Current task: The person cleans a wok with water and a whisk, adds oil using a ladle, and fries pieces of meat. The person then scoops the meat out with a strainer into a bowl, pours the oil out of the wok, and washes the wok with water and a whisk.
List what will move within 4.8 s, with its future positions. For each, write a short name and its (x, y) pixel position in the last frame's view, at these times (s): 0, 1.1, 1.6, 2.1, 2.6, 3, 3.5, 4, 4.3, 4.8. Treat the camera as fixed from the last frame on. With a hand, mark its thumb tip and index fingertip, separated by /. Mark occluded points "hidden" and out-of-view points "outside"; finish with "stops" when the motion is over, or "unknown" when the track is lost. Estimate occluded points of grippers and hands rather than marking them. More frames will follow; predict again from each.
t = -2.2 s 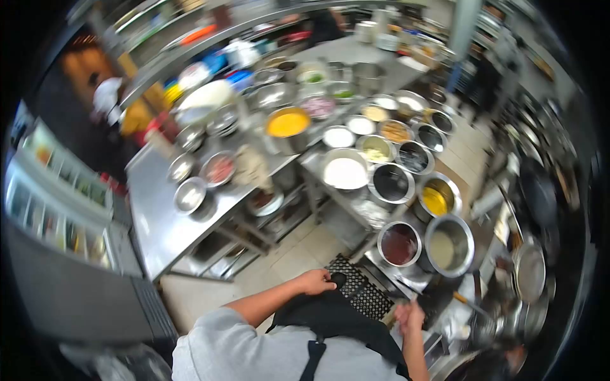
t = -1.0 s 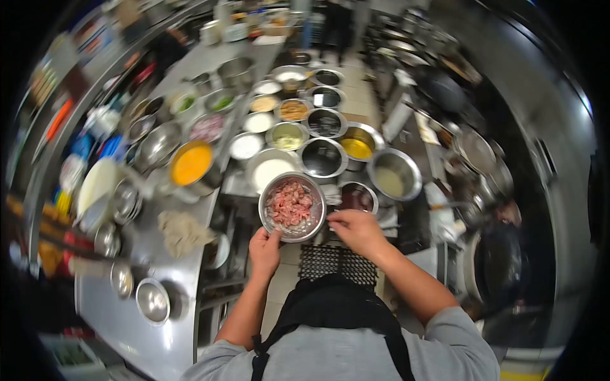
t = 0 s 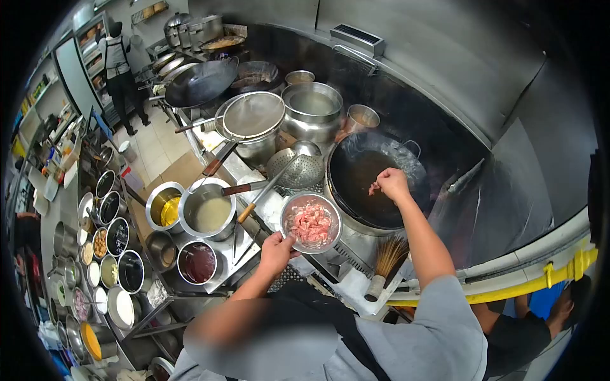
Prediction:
steel meat bowl: (311, 223) (324, 209) (312, 206) (343, 201) (336, 201) (323, 200) (339, 199) (317, 203) (308, 202) (333, 202)
pieces of meat: (310, 223) (323, 210) (312, 207) (342, 196) (335, 199) (322, 201) (335, 192) (316, 202) (308, 202) (331, 197)
left hand: (292, 235)/(297, 237) (311, 217)/(314, 220) (299, 218)/(301, 223) (327, 209)/(329, 213) (321, 211)/(326, 214) (308, 213)/(310, 216) (319, 215)/(320, 221) (302, 213)/(305, 218) (294, 215)/(296, 219) (314, 211)/(316, 215)
right hand: (380, 180)/(377, 178) (367, 181)/(365, 184) (384, 150)/(385, 147) (370, 192)/(367, 193) (358, 196)/(357, 193) (376, 194)/(379, 194) (333, 215)/(334, 200) (366, 186)/(364, 185) (377, 159)/(377, 154) (349, 195)/(349, 189)

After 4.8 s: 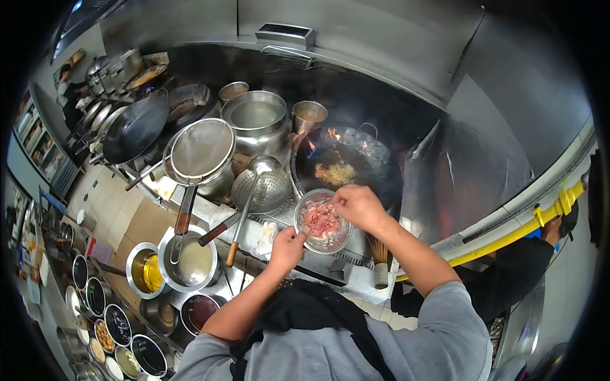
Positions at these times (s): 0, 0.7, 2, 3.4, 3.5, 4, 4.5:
left hand: (304, 233)/(307, 235) (313, 227)/(317, 229) (310, 226)/(314, 226) (308, 223)/(312, 228) (308, 223)/(312, 227) (299, 230)/(304, 232) (309, 223)/(313, 222)
right hand: (337, 208)/(334, 201) (344, 210)/(344, 207) (342, 204)/(339, 200) (342, 204)/(340, 196) (354, 184)/(354, 179) (351, 177)/(349, 174) (348, 197)/(347, 193)

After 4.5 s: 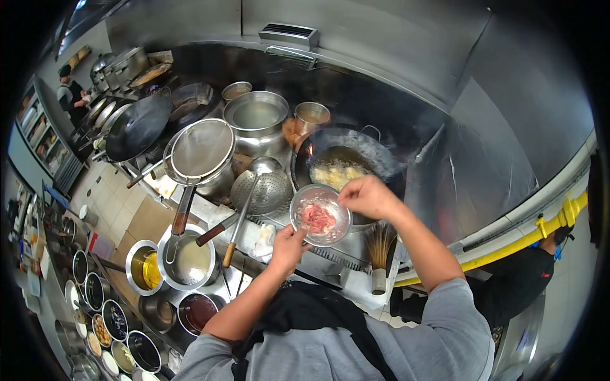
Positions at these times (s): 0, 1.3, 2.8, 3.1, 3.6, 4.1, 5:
steel meat bowl: (320, 215) (294, 215) (328, 217) (296, 222) (318, 218) (306, 227) (319, 216)
pieces of meat: (318, 218) (294, 220) (329, 222) (298, 226) (319, 222) (343, 179) (343, 179)
left hand: (305, 227)/(309, 226) (279, 228)/(285, 226) (308, 229)/(312, 230) (282, 233)/(287, 232) (302, 235)/(299, 245) (292, 238)/(298, 237) (303, 235)/(307, 235)
right hand: (345, 202)/(343, 198) (348, 147)/(354, 147) (331, 196)/(328, 193) (344, 183)/(341, 181) (329, 224)/(330, 218) (363, 180)/(365, 180) (314, 229)/(316, 223)

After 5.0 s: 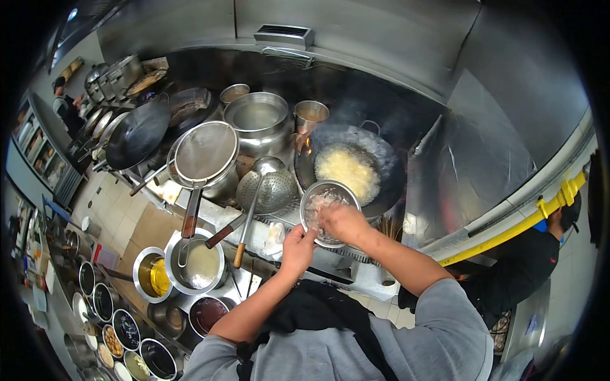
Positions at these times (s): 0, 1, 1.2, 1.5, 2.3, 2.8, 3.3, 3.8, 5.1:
steel meat bowl: (329, 211) (302, 251) (273, 266) (239, 321) outside outside outside (442, 307) hidden
empty steel bowl: hidden hidden hidden hidden hidden outside outside (444, 316) hidden
left hand: (314, 229)/(318, 230) (282, 258)/(286, 260) (257, 276)/(261, 279) (228, 339)/(233, 336) outside outside outside outside unknown
right hand: (324, 223)/(326, 217) (365, 197)/(367, 193) (328, 287)/(329, 285) (307, 276)/(307, 277) (300, 299)/(302, 293) (261, 375)/(259, 369) outside (447, 317)/(442, 320) (309, 344)/(312, 343)

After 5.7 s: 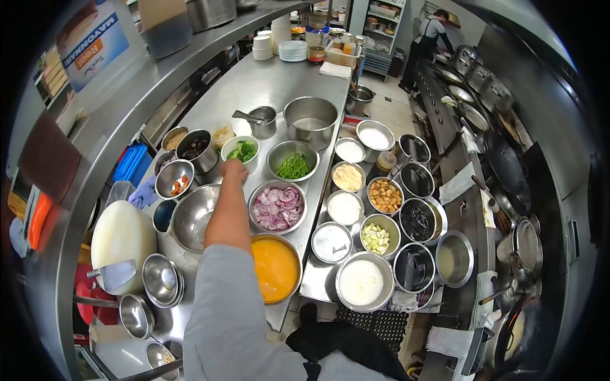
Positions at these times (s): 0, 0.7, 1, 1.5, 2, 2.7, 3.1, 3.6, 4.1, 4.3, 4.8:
white bowl of broccoli: (240, 152) outside outside outside outside outside outside hidden hidden hidden hidden
small steel bowl with chopped garlic: (162, 360) (162, 360) (162, 360) (162, 368) outside outside hidden hidden hidden hidden hidden
fine mesh strainer with metal handle: (527, 244) (527, 244) (527, 244) (527, 244) (527, 244) (527, 244) (527, 244) (527, 244) (527, 245) (528, 246) (530, 270)
left hand: (238, 156)/(236, 160) outside outside (168, 380)/(180, 378) outside outside (437, 361)/(435, 355) (485, 285)/(480, 292) (522, 266)/(515, 282) (528, 280)/(518, 294) (510, 321)/(502, 323)
right hand: (401, 374)/(402, 377) (414, 340)/(415, 341) (406, 341)/(410, 342) (384, 344)/(386, 346) (381, 361)/(383, 360) (419, 379)/(421, 378) (480, 337)/(472, 336) (430, 361)/(436, 365) (433, 367)/(440, 364) (472, 344)/(461, 344) (535, 328)/(533, 327)

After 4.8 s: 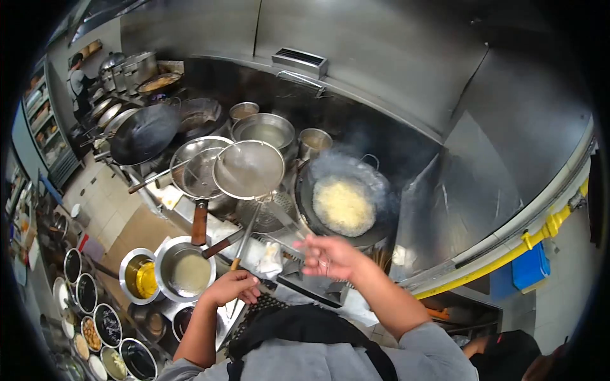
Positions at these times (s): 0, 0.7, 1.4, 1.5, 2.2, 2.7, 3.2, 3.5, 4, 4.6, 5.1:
fine mesh strainer with metal handle: (249, 170) (394, 183) (350, 196) (366, 191) (360, 194) (350, 187) (366, 177) (354, 185) (349, 200) (362, 199) (388, 184)
pieces of meat: (343, 205) (343, 205) (326, 193) (343, 184) (333, 202) (335, 207) (346, 202) (338, 204) (344, 202) (353, 195) (346, 204)
left hand: (257, 279)/(258, 285) (278, 293)/(275, 294) (263, 294)/(265, 289) (236, 277)/(239, 272) (179, 245)/(180, 239) (214, 234)/(214, 225) (225, 236)/(226, 226) (233, 252)/(236, 242) (231, 256)/(234, 247) (238, 255)/(240, 247) (226, 257)/(227, 248)
right hand: (304, 236)/(300, 241) (407, 248)/(410, 236) (375, 261)/(374, 257) (380, 263)/(379, 258) (387, 261)/(388, 248) (376, 258)/(376, 250) (392, 243)/(392, 236) (393, 249)/(391, 242) (368, 254)/(366, 250) (377, 262)/(376, 256) (397, 260)/(399, 252)

